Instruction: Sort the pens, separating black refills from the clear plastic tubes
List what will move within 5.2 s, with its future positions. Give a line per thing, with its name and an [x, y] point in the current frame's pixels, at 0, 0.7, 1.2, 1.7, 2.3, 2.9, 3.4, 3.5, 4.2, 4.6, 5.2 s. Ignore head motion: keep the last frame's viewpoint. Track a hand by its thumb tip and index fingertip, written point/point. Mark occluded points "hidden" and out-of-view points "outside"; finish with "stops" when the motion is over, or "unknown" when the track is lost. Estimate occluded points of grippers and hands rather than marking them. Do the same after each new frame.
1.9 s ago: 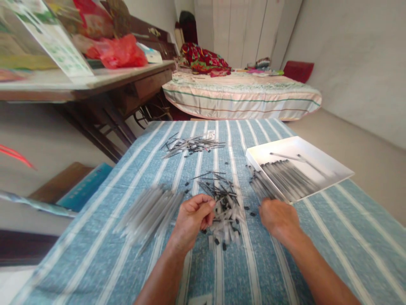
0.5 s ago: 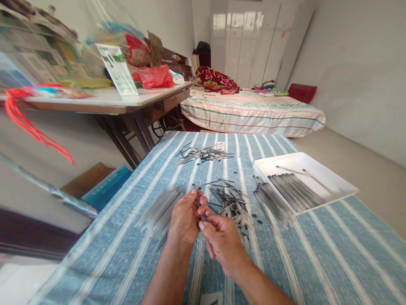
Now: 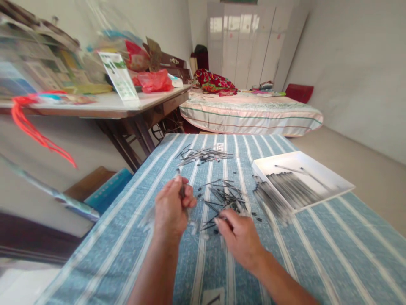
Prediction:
clear plastic pen tube: [181, 188] [215, 211] [221, 216] [222, 219] [223, 217] [223, 218] [223, 220] [223, 220] [195, 217] [182, 211] hidden
thin black pen refill: hidden hidden hidden hidden hidden hidden [238, 211] [239, 210] [253, 190] [250, 196] [236, 202]
left hand: [180, 177]/[183, 181] [225, 204]/[222, 216] [231, 216]/[227, 226] [231, 217]/[226, 229] [231, 215]/[225, 228] [231, 217]/[228, 229] [232, 218]/[227, 236] [232, 217]/[227, 235] [210, 211]/[206, 223] [189, 208]/[188, 209] [190, 208]/[189, 209]
right hand: [218, 227]/[217, 231] [234, 201]/[235, 207] [235, 204]/[244, 216] [236, 206]/[240, 217] [236, 208]/[235, 211] [235, 211]/[236, 213] [241, 212]/[240, 212] [241, 212]/[241, 211] [255, 191]/[257, 196] [250, 195]/[251, 200] [238, 202]/[240, 208]

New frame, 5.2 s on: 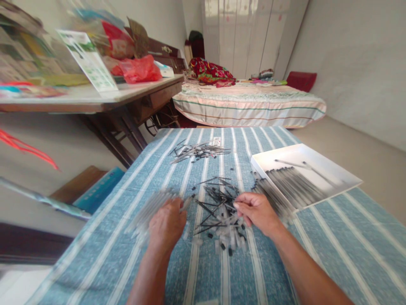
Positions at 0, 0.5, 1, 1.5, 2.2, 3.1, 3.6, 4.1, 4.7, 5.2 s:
clear plastic pen tube: hidden hidden [264, 196] [226, 214] [209, 210] [196, 205] [215, 248] [211, 256] stops
left hand: [182, 211]/[182, 211] [204, 207]/[202, 215] [209, 209]/[207, 217] [225, 210]/[228, 208] [197, 195]/[199, 199] [188, 191]/[190, 197] [230, 223]/[223, 239] [236, 235]/[234, 245] [233, 235]/[229, 247] [233, 232]/[230, 247]
right hand: [235, 204]/[237, 210] [253, 198]/[252, 201] [264, 204]/[263, 205] [235, 222]/[235, 227] [224, 220]/[232, 234] [226, 218]/[228, 217] [231, 210]/[238, 226] [231, 220]/[242, 233] [232, 223]/[235, 228] [232, 220]/[238, 228]

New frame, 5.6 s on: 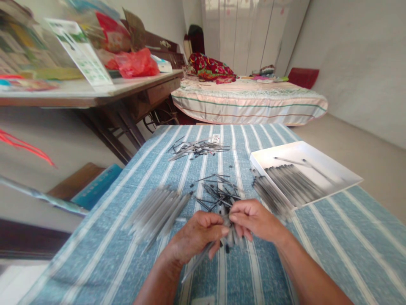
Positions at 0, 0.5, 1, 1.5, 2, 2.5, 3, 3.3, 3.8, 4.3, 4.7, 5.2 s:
clear plastic pen tube: [204, 253] [205, 253] [205, 254] [204, 253] [205, 253] [171, 216] [162, 202] hidden hidden hidden hidden hidden
thin black pen refill: hidden hidden hidden hidden [230, 222] [249, 186] [265, 191] hidden hidden hidden hidden hidden
clear pen with black refill: hidden hidden hidden hidden hidden hidden hidden hidden hidden hidden [263, 197] [221, 214]
left hand: [228, 230]/[223, 243] [229, 230]/[224, 244] [229, 231]/[223, 245] [228, 231]/[221, 245] [229, 231]/[223, 245] [195, 211]/[189, 221] [172, 199]/[165, 193] [187, 201]/[184, 196] [186, 210]/[191, 210] [199, 205]/[200, 205] [214, 210]/[215, 215] [223, 207]/[226, 212]
right hand: [229, 217]/[235, 226] [228, 216]/[233, 225] [228, 218]/[229, 224] [232, 214]/[227, 211] [229, 219]/[232, 226] [257, 185]/[259, 190] [264, 196]/[265, 200] [266, 202]/[267, 204] [265, 203]/[266, 205] [263, 203]/[265, 206] [260, 202]/[261, 207] [232, 229]/[236, 233]

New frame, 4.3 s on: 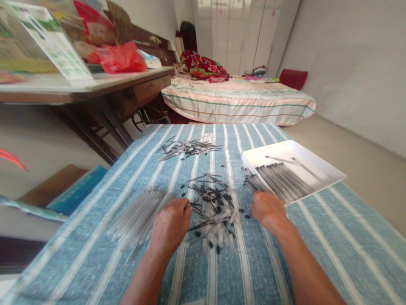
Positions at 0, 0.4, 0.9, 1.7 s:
clear pen with black refill: hidden [254, 197] [211, 216] [188, 211]
left hand: [189, 207]/[190, 207] [204, 212]/[205, 217] [213, 209]/[216, 214] [183, 195]/[186, 203]
right hand: [255, 203]/[257, 205] [251, 201]/[253, 207] [222, 231]/[226, 235] [204, 232]/[209, 241]

